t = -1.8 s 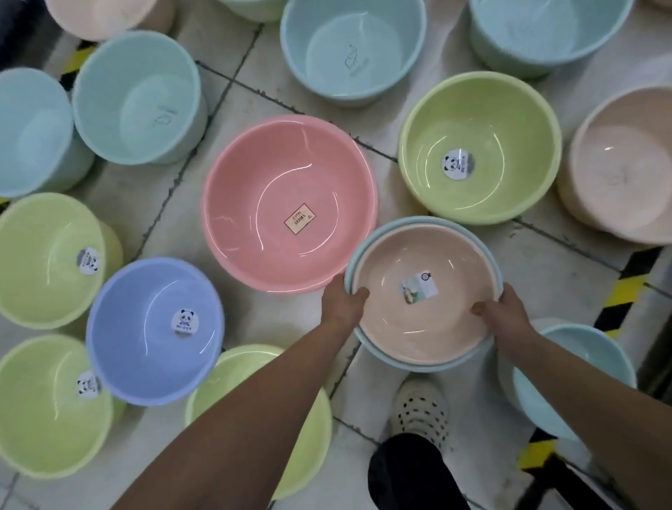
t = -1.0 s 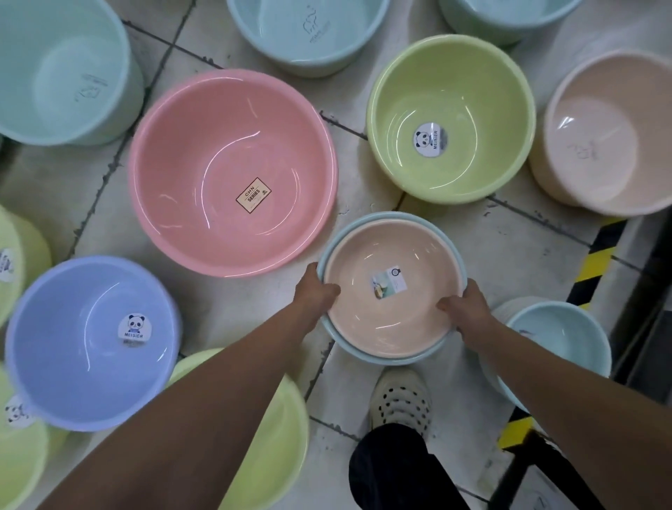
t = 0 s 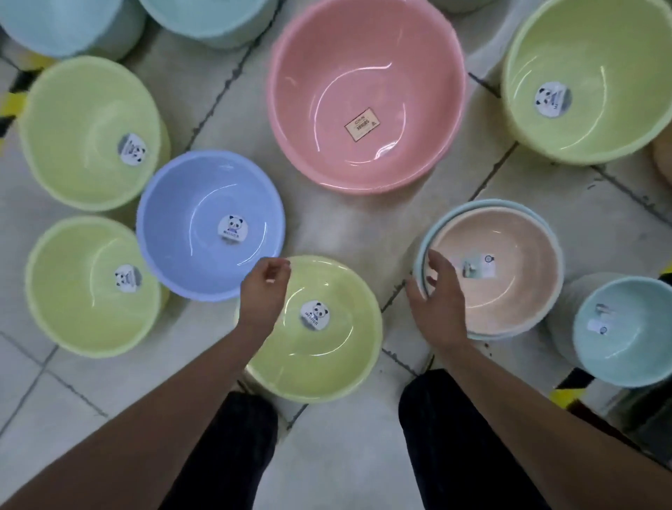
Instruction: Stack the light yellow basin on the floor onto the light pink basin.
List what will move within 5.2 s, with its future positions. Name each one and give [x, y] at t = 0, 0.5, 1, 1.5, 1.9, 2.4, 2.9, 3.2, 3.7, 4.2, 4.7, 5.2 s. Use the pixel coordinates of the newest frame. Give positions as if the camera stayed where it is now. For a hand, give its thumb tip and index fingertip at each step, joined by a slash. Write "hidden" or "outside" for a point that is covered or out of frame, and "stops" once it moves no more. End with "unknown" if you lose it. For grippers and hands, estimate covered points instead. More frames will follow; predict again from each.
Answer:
yellow-green panda basin: [312, 328] [318, 341] [220, 357] [132, 242] [211, 228] [212, 238] [26, 299] [72, 302] [76, 308] outside outside [36, 125]
left hand: [287, 269]/[289, 269] [260, 361]/[255, 358] [132, 386]/[125, 372] [58, 265]/[56, 263] [140, 248]/[143, 237] [143, 262]/[144, 257] outside [24, 344]/[20, 337] [24, 346]/[33, 352] outside outside outside
right hand: [408, 278]/[430, 254] [370, 328]/[379, 323] [295, 343]/[326, 320] [192, 221]/[221, 206] [269, 220]/[283, 212] [264, 214]/[272, 196] [68, 243]/[71, 233] [110, 257]/[119, 250] [114, 266]/[127, 261] outside outside/[14, 65] [103, 120]/[129, 123]

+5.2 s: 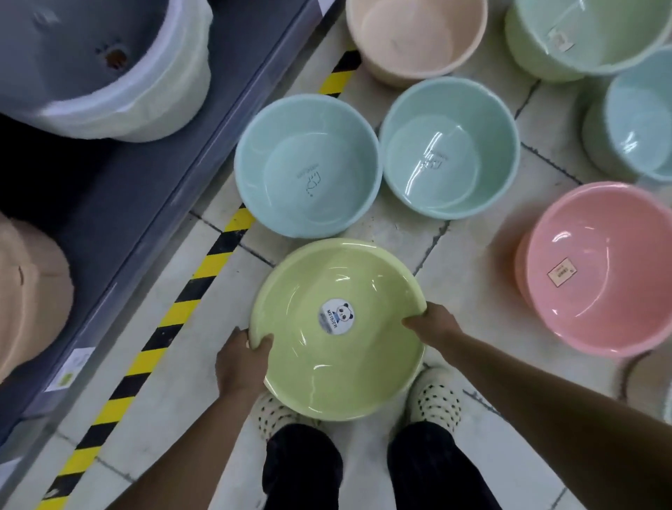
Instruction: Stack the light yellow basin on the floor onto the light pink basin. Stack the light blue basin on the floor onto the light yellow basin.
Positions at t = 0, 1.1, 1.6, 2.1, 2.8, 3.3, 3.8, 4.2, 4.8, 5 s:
yellow-green panda basin: [338, 329] outside hidden outside outside outside outside outside stops
light blue elephant basin: [637, 118] [637, 118] [637, 118] [637, 118] [637, 118] [637, 118] [637, 118] [637, 118] [661, 130] outside
left hand: [271, 335]/[259, 346] outside unknown
right hand: [406, 320]/[409, 312] outside unknown

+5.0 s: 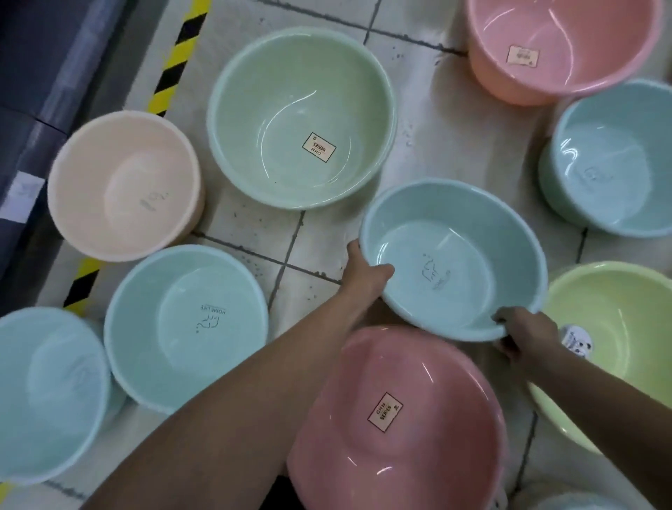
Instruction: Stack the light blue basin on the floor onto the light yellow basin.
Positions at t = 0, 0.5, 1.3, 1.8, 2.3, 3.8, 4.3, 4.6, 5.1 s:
light blue elephant basin: [453, 260] [234, 271] [202, 329] [87, 387] outside outside [38, 156] [102, 178] [113, 184]
left hand: [391, 271]/[369, 243] [145, 353]/[134, 342] [161, 399]/[144, 390] [25, 480]/[15, 474] outside outside outside [20, 189]/[27, 194] [34, 193]/[36, 192]
right hand: [496, 314]/[501, 313] [324, 311]/[324, 289] [257, 336]/[272, 309] [118, 372]/[139, 347] [27, 380]/[20, 366] outside [122, 149]/[143, 141] [169, 179]/[185, 172] [180, 195]/[192, 180]

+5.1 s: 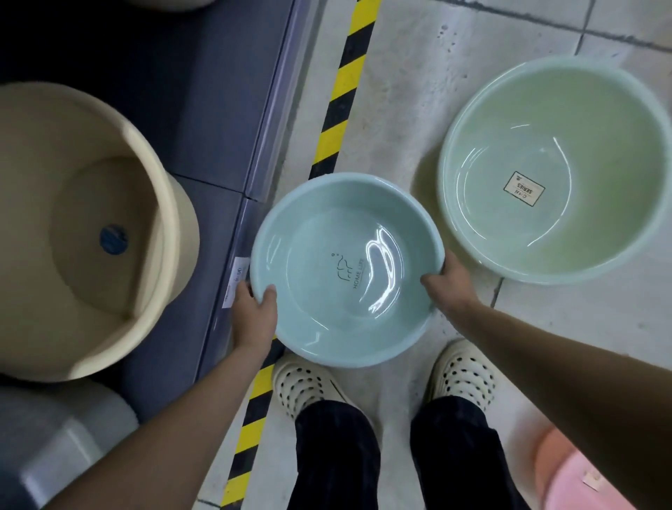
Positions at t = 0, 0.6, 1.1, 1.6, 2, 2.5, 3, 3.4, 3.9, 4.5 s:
light blue elephant basin: [346, 269] outside hidden hidden outside outside outside outside outside outside
left hand: [269, 287]/[265, 283] outside unknown

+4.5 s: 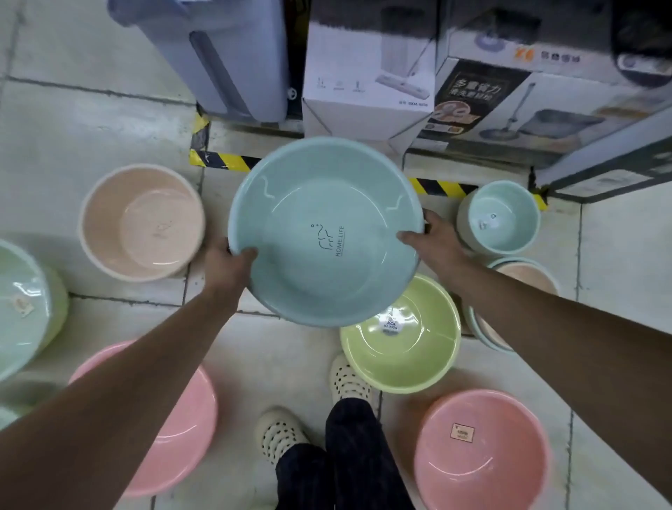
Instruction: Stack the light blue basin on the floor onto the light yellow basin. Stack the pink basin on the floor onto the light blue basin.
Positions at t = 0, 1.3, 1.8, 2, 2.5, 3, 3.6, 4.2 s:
light blue elephant basin: [326, 231] [342, 206] [322, 244] [289, 242] [168, 205] [181, 225] [316, 219] [309, 218]
left hand: [255, 251]/[250, 245] [292, 220]/[291, 211] [255, 247]/[255, 239] [195, 251]/[200, 242] [62, 240]/[64, 236] [107, 260]/[104, 257] [245, 229]/[247, 221] [270, 224]/[268, 209]
right hand: [395, 233]/[404, 213] [396, 229]/[398, 208] [356, 255]/[359, 242] [319, 246]/[319, 228] [180, 188]/[174, 179] [198, 209]/[191, 200] [348, 222]/[349, 211] [416, 250]/[413, 256]

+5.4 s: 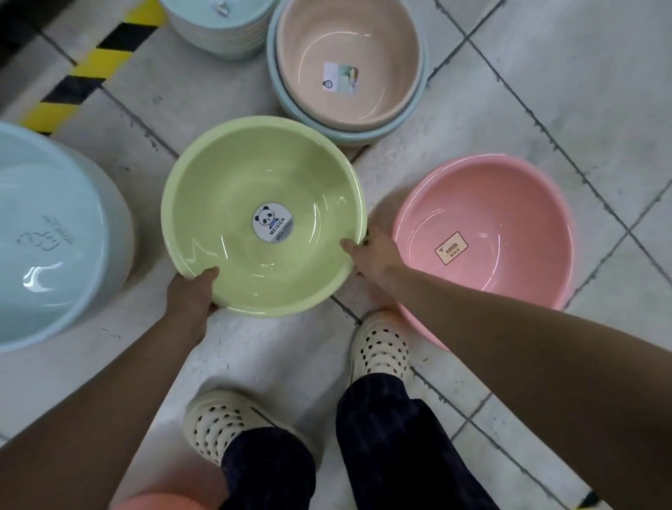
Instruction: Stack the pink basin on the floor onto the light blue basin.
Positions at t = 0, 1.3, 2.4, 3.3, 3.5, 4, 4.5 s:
light blue elephant basin: [47, 237] [47, 237] [15, 200] [472, 240] [467, 250] [450, 247] [458, 247]
left hand: [220, 269]/[211, 263] outside/[21, 345] outside [453, 269]/[429, 252] [443, 277]/[430, 262] [430, 277]/[405, 254] [428, 275]/[398, 256]
right hand: [342, 242]/[352, 236] [129, 195]/[152, 184] [106, 202]/[114, 134] [632, 313]/[622, 285] [591, 306]/[590, 288] [546, 299]/[555, 280] [563, 276]/[577, 250]

